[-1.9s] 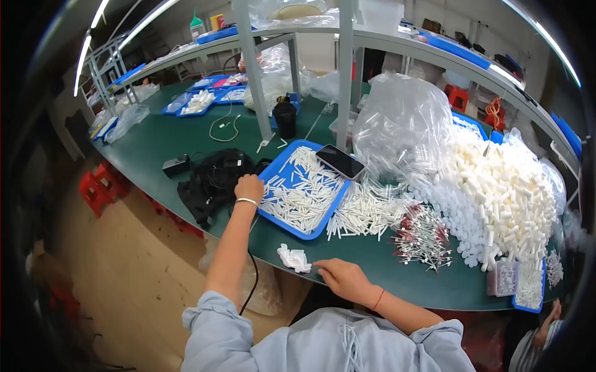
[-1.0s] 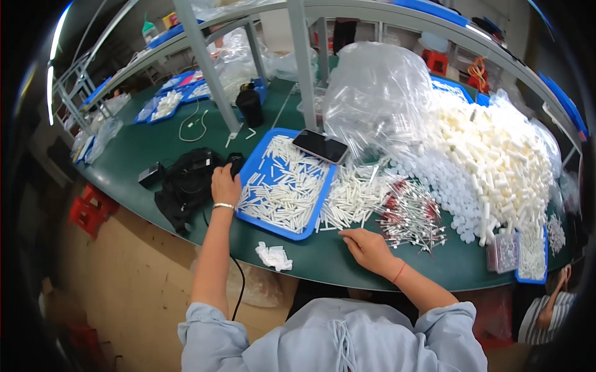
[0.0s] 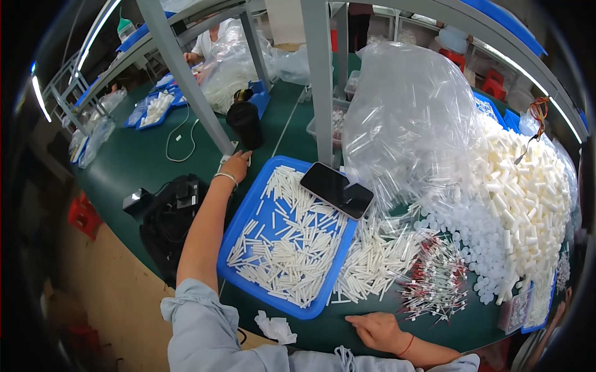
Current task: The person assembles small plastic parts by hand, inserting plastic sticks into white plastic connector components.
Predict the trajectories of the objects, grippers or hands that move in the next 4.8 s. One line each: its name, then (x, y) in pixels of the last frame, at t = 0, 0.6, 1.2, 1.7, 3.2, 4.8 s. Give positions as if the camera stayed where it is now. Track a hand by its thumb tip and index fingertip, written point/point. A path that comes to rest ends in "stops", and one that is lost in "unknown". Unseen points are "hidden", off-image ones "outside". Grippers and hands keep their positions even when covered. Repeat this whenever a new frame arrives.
black cup: (248, 130) (248, 130) (248, 130) (248, 130) (237, 123) outside
black cup lid: (242, 114) (242, 114) (242, 114) (242, 114) (236, 107) outside
left hand: (246, 163)/(251, 150) (244, 170)/(245, 165) (232, 168)/(226, 163) (234, 161)/(232, 161) (259, 124)/(227, 112) outside/(485, 371)
right hand: (355, 325)/(348, 317) (358, 323)/(350, 316) (357, 322)/(349, 315) (358, 321)/(350, 315) (350, 322)/(344, 314) outside

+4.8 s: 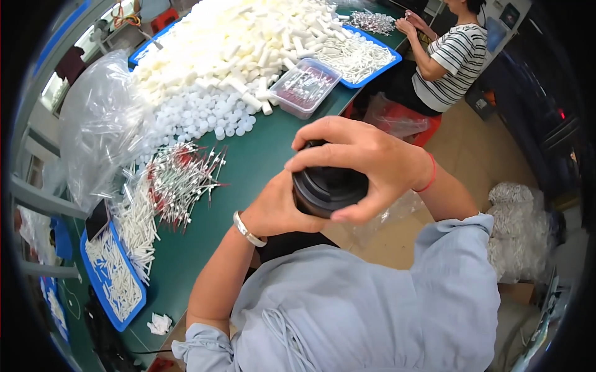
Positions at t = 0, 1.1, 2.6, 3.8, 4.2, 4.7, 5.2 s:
black cup: (319, 197) (375, 224) (401, 210) (398, 188) (400, 184) (404, 183) (389, 224)
black cup lid: (332, 180) (418, 135) (407, 153) stops
left hand: (329, 222)/(324, 159) (372, 235)/(379, 150) (394, 209)/(424, 152) (395, 217)/(416, 158) (391, 223)/(417, 158) (387, 232)/(444, 167) (385, 214)/(407, 145)
right hand: (337, 211)/(300, 163) (451, 127)/(406, 104) (438, 144)/(397, 127) (435, 144)/(394, 127) unknown

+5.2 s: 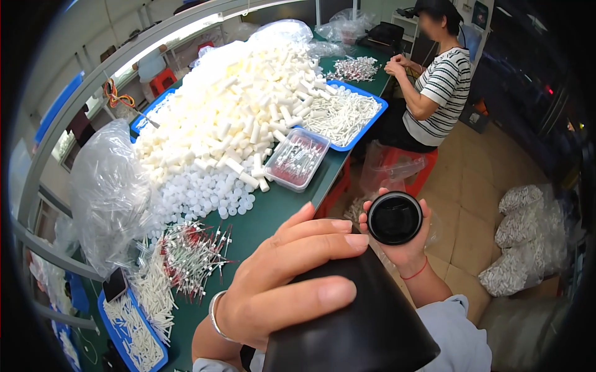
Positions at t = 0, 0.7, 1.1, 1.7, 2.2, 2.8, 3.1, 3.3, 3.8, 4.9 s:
black cup: (352, 321) (330, 272) (346, 290) (351, 229) (149, 244) (75, 299) (87, 307) (90, 303) (92, 305) (100, 309)
black cup lid: (395, 219) (342, 250) (355, 280) (347, 222) (142, 220) (67, 295) (81, 303) (85, 299) hidden hidden
left hand: (341, 320)/(350, 279) (351, 289)/(327, 238) (341, 325)/(351, 268) (360, 252)/(318, 213) (186, 263)/(121, 224) (79, 291)/(68, 300) (91, 298)/(82, 311) (94, 302)/(86, 306) (70, 270)/(64, 260) (326, 277)/(324, 266)
right hand: (426, 197)/(383, 189) (349, 281)/(319, 231) (367, 316)/(314, 284) (342, 244)/(322, 196) (321, 226)/(317, 141) (315, 236)/(302, 203) (327, 250)/(317, 215) (335, 261)/(324, 226) (428, 235)/(430, 221) (376, 276)/(377, 275)

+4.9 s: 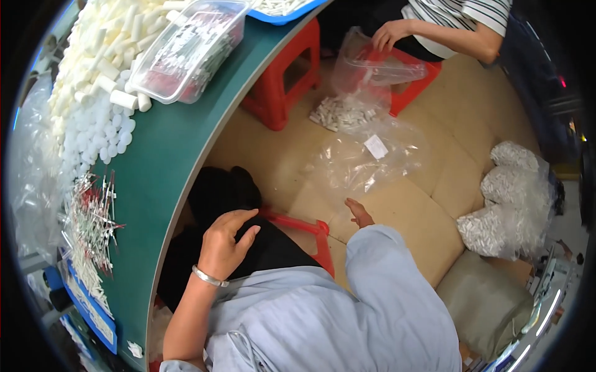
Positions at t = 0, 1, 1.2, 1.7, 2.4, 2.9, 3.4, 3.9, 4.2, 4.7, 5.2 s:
empty clear plastic bag with label: (365, 160) (313, 168) (288, 182) (300, 188) (362, 176) (328, 216) (332, 236) (326, 251) (332, 253) (334, 229) (303, 224)
left hand: (255, 230)/(253, 211) (306, 202)/(312, 184) (270, 209)/(276, 203) (233, 240)/(238, 236) (295, 229)/(272, 187) (272, 224)/(281, 217) (228, 236)/(233, 232) (238, 233)/(244, 229) (252, 228)/(255, 224) (308, 241)/(306, 219) (274, 209)/(275, 196)
right hand: (344, 200)/(346, 197) (338, 196)/(332, 185) (399, 192)/(403, 188) (377, 197)/(370, 197) (317, 253)/(301, 250) (321, 265)/(313, 248) (338, 284)/(340, 269) (329, 308)/(335, 292) (341, 319)/(345, 303) (360, 213)/(371, 203) (304, 245)/(304, 225)

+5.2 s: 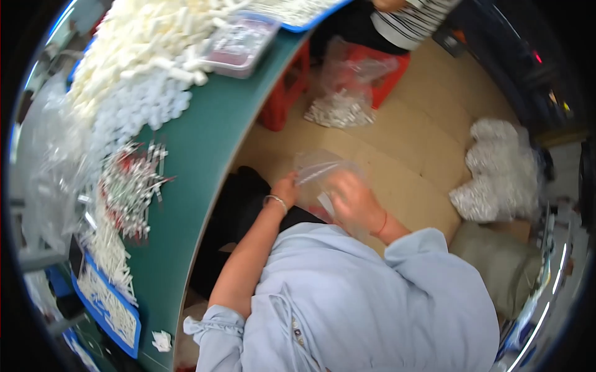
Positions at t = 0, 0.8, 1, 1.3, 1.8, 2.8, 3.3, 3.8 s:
empty clear plastic bag with label: (326, 186) (324, 173) stops
left hand: (296, 184)/(296, 174) (365, 163)/(345, 133) (383, 166)/(356, 140) (348, 135)/(332, 126) (471, 239)/(436, 229) (133, 221)/(125, 213) (125, 227)/(106, 228) (138, 225)/(118, 226)
right hand: (334, 193)/(332, 176) (288, 34)/(278, 40) outside outside (186, 28)/(193, 26) (102, 200)/(102, 205) (90, 186)/(90, 184) (98, 219)/(100, 212)

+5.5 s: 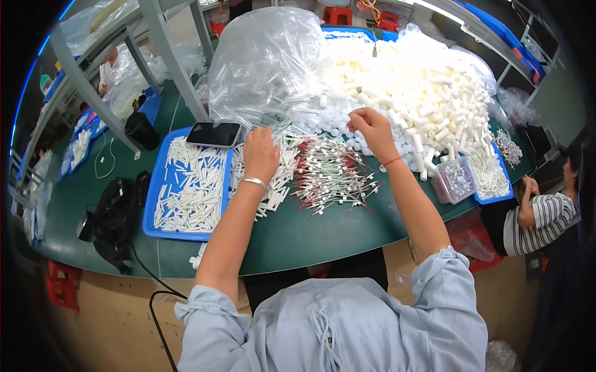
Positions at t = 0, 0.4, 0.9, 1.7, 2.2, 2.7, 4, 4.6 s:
crumpled white tissue: (197, 258) (197, 258) (214, 249) (211, 243) (194, 246) stops
thin stick with white connector: hidden (355, 163) (320, 216) (261, 234) (224, 245) (326, 215) (343, 216) (358, 233)
white plastic tube: hidden hidden hidden hidden hidden hidden (335, 214) (350, 232)
left hand: (277, 144)/(272, 132) (275, 170)/(270, 167) (215, 257)/(204, 246) (212, 255)/(204, 249) (199, 252)/(193, 249) (274, 190)/(278, 181) (333, 220)/(337, 212) (346, 234)/(348, 228)
right hand: (353, 116)/(350, 117) (362, 164)/(359, 166) (324, 221)/(323, 219) (222, 237)/(223, 235) (233, 245)/(233, 241) (328, 222)/(326, 222) (353, 220)/(351, 217) (359, 237)/(355, 219)

